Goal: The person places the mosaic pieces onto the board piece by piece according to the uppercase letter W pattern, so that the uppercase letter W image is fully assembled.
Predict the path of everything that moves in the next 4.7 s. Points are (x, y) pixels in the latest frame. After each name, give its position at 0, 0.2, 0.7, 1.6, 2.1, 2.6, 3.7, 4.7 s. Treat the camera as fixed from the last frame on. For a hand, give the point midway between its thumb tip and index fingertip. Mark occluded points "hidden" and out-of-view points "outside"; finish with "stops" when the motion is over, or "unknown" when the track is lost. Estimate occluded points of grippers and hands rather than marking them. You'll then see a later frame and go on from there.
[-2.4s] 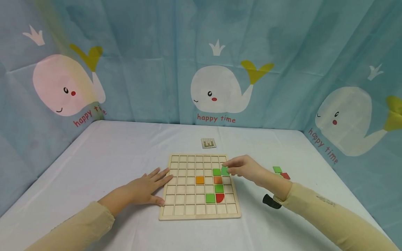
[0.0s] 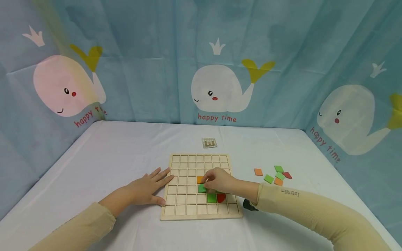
right hand: (198, 187) (197, 187) (200, 183) (240, 163) (253, 169) (255, 174) stops

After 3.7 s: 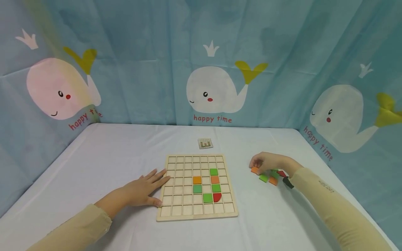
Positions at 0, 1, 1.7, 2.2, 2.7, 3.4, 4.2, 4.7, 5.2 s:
orange square tile: (256, 170) (256, 170) (256, 171) (255, 171) (253, 168) (241, 163) (230, 168) (221, 172) (213, 182)
right hand: (251, 173) (252, 173) (251, 173) (252, 173) (250, 169) (238, 162) (225, 169) (216, 172) (209, 183)

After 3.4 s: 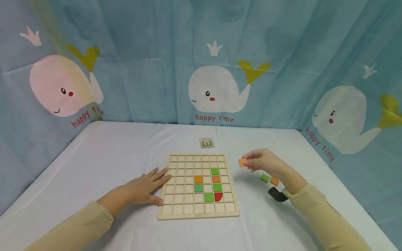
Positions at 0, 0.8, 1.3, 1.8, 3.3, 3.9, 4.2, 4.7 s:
orange square tile: (243, 162) (231, 168) (223, 172) (214, 181) (199, 196) stops
right hand: (240, 162) (227, 168) (218, 171) (211, 182) (196, 194) (197, 192) (202, 186) (221, 171)

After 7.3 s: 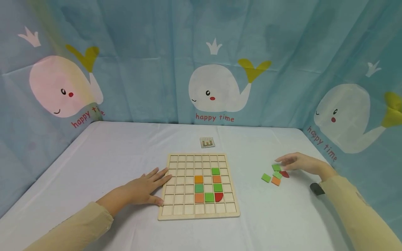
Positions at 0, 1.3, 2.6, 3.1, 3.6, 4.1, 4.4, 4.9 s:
orange square tile: (276, 181) (276, 181) (276, 181) (275, 180) (271, 166) (263, 165) (256, 164) (241, 165)
right hand: (276, 166) (273, 169) (272, 183) (271, 182) (268, 169) (260, 165) (254, 163) (238, 164)

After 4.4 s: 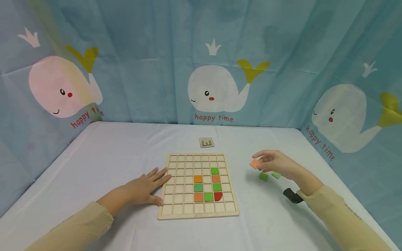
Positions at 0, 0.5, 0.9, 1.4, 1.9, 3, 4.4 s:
orange square tile: (255, 164) (240, 164) (229, 166) (219, 168) (211, 171) (187, 175) (180, 180)
right hand: (253, 163) (237, 163) (226, 165) (215, 167) (208, 170) (182, 174) (178, 175)

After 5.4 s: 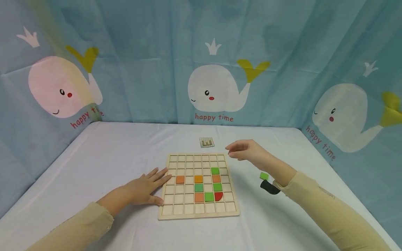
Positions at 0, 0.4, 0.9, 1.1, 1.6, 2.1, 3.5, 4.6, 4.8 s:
lime green square tile: (264, 176) (264, 176) (264, 176) (264, 176) (264, 176) (264, 176) (255, 167) (234, 166) (229, 168)
right hand: (224, 153) (242, 155) (254, 162) (257, 166) (259, 178) (262, 180) (252, 167) (230, 167) (225, 168)

